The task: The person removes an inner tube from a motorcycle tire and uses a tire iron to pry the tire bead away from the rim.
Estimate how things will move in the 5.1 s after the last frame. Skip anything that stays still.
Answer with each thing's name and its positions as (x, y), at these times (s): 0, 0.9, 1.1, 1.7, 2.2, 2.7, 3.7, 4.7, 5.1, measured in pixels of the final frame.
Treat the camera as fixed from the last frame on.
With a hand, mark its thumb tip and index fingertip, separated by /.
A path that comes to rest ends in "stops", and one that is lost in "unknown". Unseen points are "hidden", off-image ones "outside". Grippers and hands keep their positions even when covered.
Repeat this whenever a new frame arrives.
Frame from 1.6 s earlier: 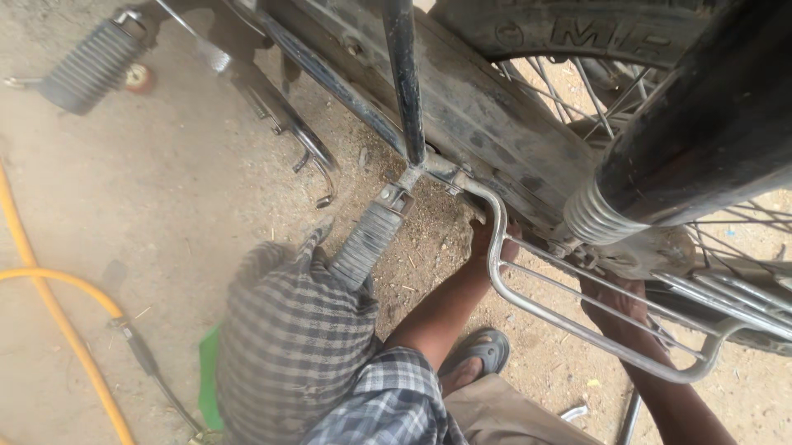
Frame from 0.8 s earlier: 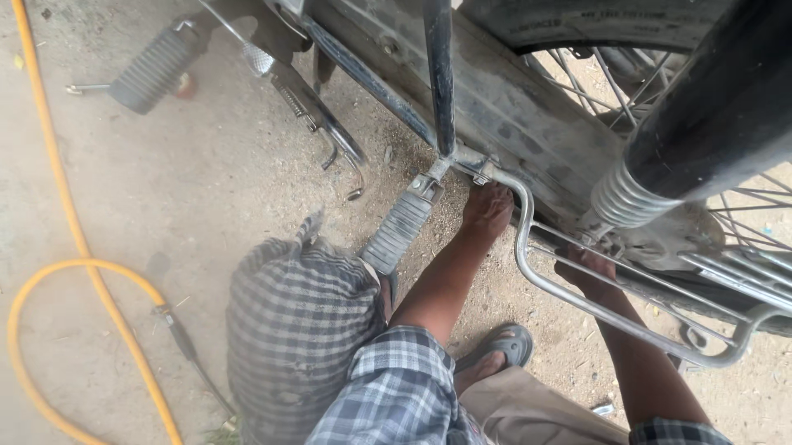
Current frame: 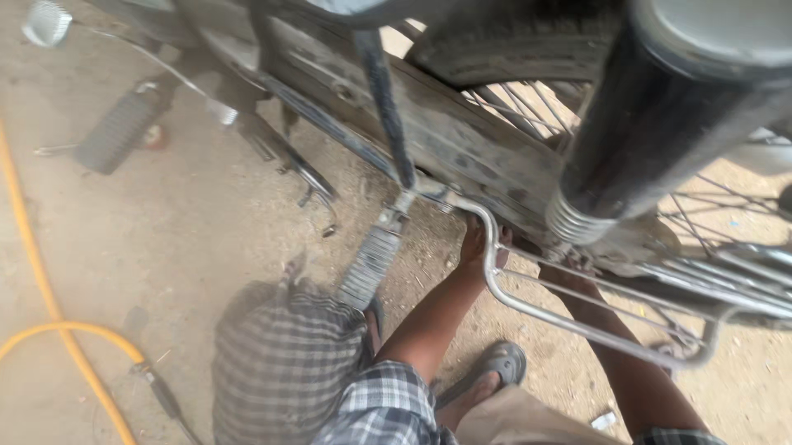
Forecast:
spoked motorcycle rear wheel with tire: (600, 173) (602, 187) (620, 184) (630, 184) (629, 188) (638, 185) (609, 175) stops
left hand: (505, 238)/(501, 224) (510, 230)/(511, 217) (513, 223)/(514, 210) (512, 232)/(515, 216) (515, 235)/(513, 219) (518, 226)/(519, 203) (608, 351)/(599, 323) (645, 335)/(643, 280) (641, 330)/(642, 279)
right hand: (547, 255)/(540, 233) (581, 255)/(568, 249) (577, 268)/(574, 246) (570, 283)/(569, 246) (557, 275)/(561, 245) (553, 282)/(553, 253) (735, 294)/(730, 293) outside outside

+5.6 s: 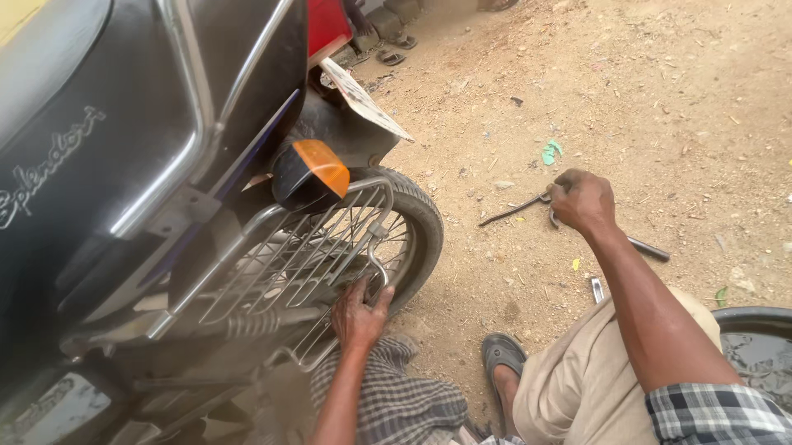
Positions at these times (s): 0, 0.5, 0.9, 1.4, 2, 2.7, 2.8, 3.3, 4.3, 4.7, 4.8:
flat steel tire iron: (596, 290) (596, 290) (596, 290) (597, 296) (559, 249) (503, 298) (500, 300) (500, 256) (442, 250) (401, 265) (397, 260)
left hand: (391, 288)/(368, 274) (371, 290)/(345, 287) (373, 270)/(349, 259) (375, 266)/(353, 259) (378, 272)/(354, 269) (371, 294)/(347, 288) (370, 295)/(346, 286) (371, 290)/(346, 282) (373, 212)/(373, 217) (376, 219)/(375, 220) (376, 219)/(374, 222)
right hand: (551, 191)/(554, 187) (620, 138)/(625, 137) (581, 249)/(583, 251) (581, 252)/(595, 256) (542, 223)/(548, 222) (505, 293)/(504, 299) (512, 296)/(508, 295) (514, 278)/(509, 268) (439, 249)/(431, 257) (399, 255)/(395, 270) (395, 249)/(391, 264)

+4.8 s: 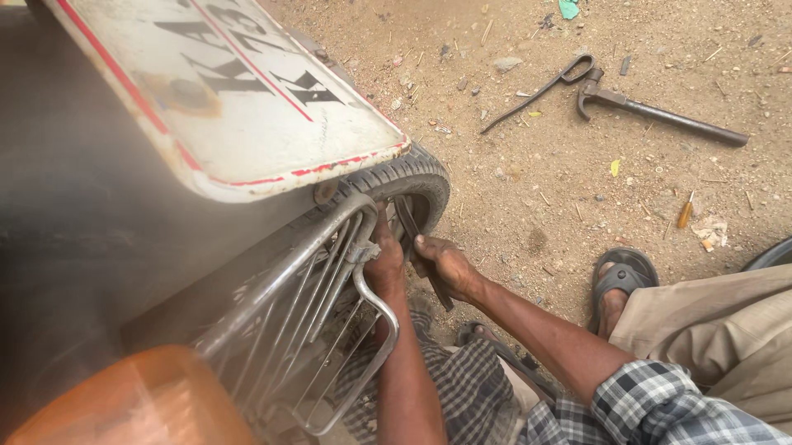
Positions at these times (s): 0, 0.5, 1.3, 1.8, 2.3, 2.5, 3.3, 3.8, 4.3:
flat steel tire iron: (423, 252) (408, 238) (507, 147) (518, 138) (478, 210) (452, 244) (446, 247) (442, 248) (498, 181)
left hand: (385, 212)/(382, 210) (388, 212)/(382, 201) (382, 191)/(372, 189) (419, 173)/(398, 160) (422, 168)/(351, 158) (413, 177)/(363, 167) (397, 181)/(364, 171) (388, 168)/(352, 161) (388, 159)/(357, 152)
right hand: (418, 235)/(415, 257) (404, 216)/(398, 235) (494, 161)/(501, 151) (497, 152)/(510, 144) (480, 228)/(488, 227) (452, 266)/(458, 267) (388, 273)/(389, 280) (432, 253)/(454, 276) (475, 189)/(498, 193)

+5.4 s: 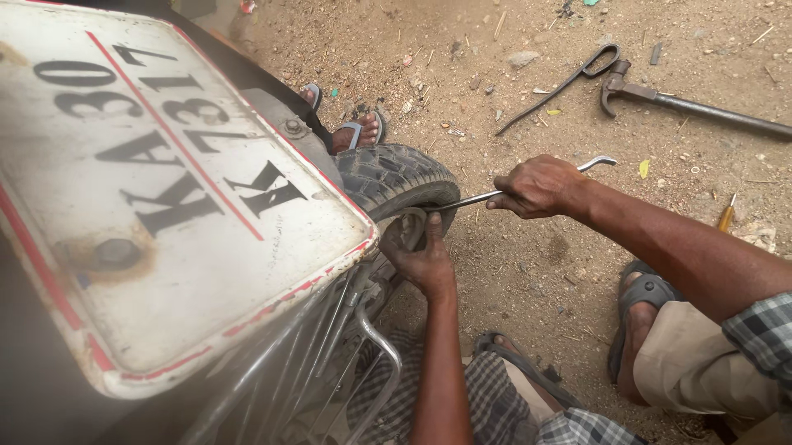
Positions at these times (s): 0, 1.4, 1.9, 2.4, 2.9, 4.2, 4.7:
flat steel tire iron: (510, 190) (509, 207) (475, 227) (426, 273) hidden (504, 249) (503, 255)
left hand: (434, 216)/(382, 222) (439, 208)/(400, 197) (391, 223)/(369, 212) (395, 207)/(369, 195) (403, 206)/(368, 187) (407, 213)/(355, 206) (432, 206)/(357, 220)
right hand: (491, 208)/(519, 201) (483, 221)/(508, 221) (471, 241)/(490, 241) (408, 291)/(413, 306) (399, 290)/(397, 298) (506, 257)/(518, 260) (510, 261)/(516, 261)

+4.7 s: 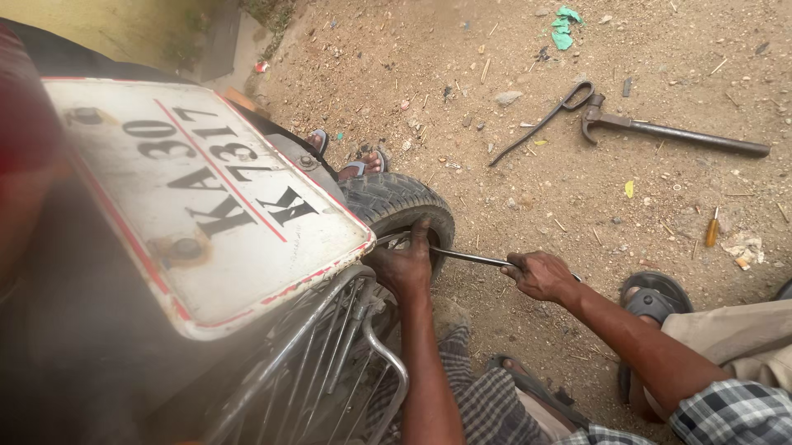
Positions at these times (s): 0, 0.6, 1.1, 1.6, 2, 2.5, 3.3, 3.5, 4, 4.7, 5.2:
flat steel tire iron: (497, 262) (495, 252) (475, 204) (485, 273) (495, 205) (513, 258) (443, 155) (426, 152) (379, 125) (483, 315) hidden
spoked motorcycle rear wheel with tire: (386, 241) (386, 241) (386, 241) (386, 241) (386, 241) (386, 241) (392, 239) (385, 245) (374, 243) (356, 299) (356, 299)
left hand: (424, 217)/(358, 235) (418, 213)/(375, 229) (414, 209)/(370, 223) (418, 207)/(372, 220) (417, 219)/(371, 233) (419, 224)/(355, 235) (436, 235)/(408, 240) (437, 232)/(422, 243) (413, 235)/(402, 235) (445, 271)/(419, 272) (420, 272)/(412, 264)
right hand: (504, 267)/(511, 267) (501, 257)/(513, 260) (487, 201)/(518, 197) (503, 281)/(504, 278) (510, 202)/(521, 203) (552, 295)/(538, 274) (451, 191)/(446, 177) (435, 184)/(430, 175) (394, 165)/(387, 156) (494, 336)/(502, 338) (431, 344)/(426, 326)

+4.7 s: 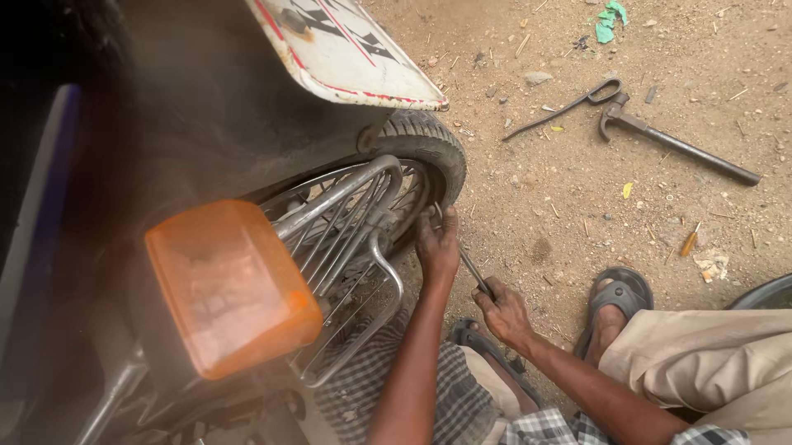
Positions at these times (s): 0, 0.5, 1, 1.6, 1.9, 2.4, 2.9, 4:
flat steel tire iron: (470, 266) hidden hidden (464, 229) (501, 183) (470, 223) (517, 141) (533, 178)
left hand: (451, 211)/(423, 209) (421, 212)/(415, 203) (425, 198)/(420, 196) (448, 173)/(424, 175) (445, 170)/(417, 178) (433, 169)/(424, 177) stops
right hand: (476, 285)/(481, 291) (412, 283)/(409, 268) (397, 261)/(392, 264) (480, 243)/(483, 272) (521, 191)/(535, 201) (487, 225)/(485, 229) (537, 136)/(568, 138) (562, 175)/(572, 184)

